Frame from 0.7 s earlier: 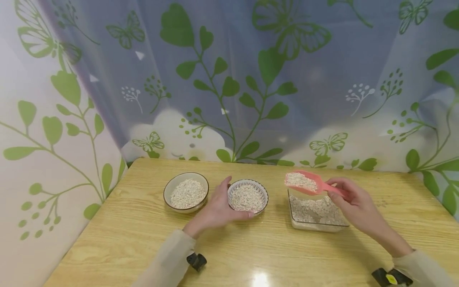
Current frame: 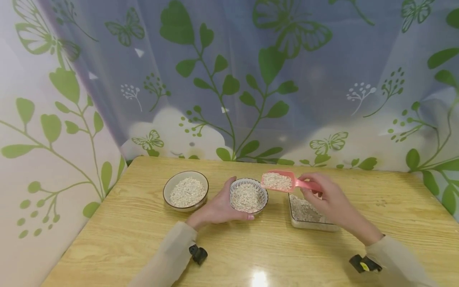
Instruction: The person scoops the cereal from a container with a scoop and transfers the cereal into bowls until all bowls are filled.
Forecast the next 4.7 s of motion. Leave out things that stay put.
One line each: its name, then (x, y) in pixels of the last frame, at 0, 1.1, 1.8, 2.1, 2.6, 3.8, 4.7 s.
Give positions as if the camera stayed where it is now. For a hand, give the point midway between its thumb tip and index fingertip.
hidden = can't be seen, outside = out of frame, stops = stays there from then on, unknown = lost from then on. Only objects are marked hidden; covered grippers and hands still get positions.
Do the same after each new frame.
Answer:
pink plastic scoop: (285, 182) (263, 189) (265, 186) (261, 185) (269, 184) (335, 203) (319, 204)
right hand: (297, 183) (271, 189) (275, 188) (271, 190) (280, 183) (343, 197) (324, 201)

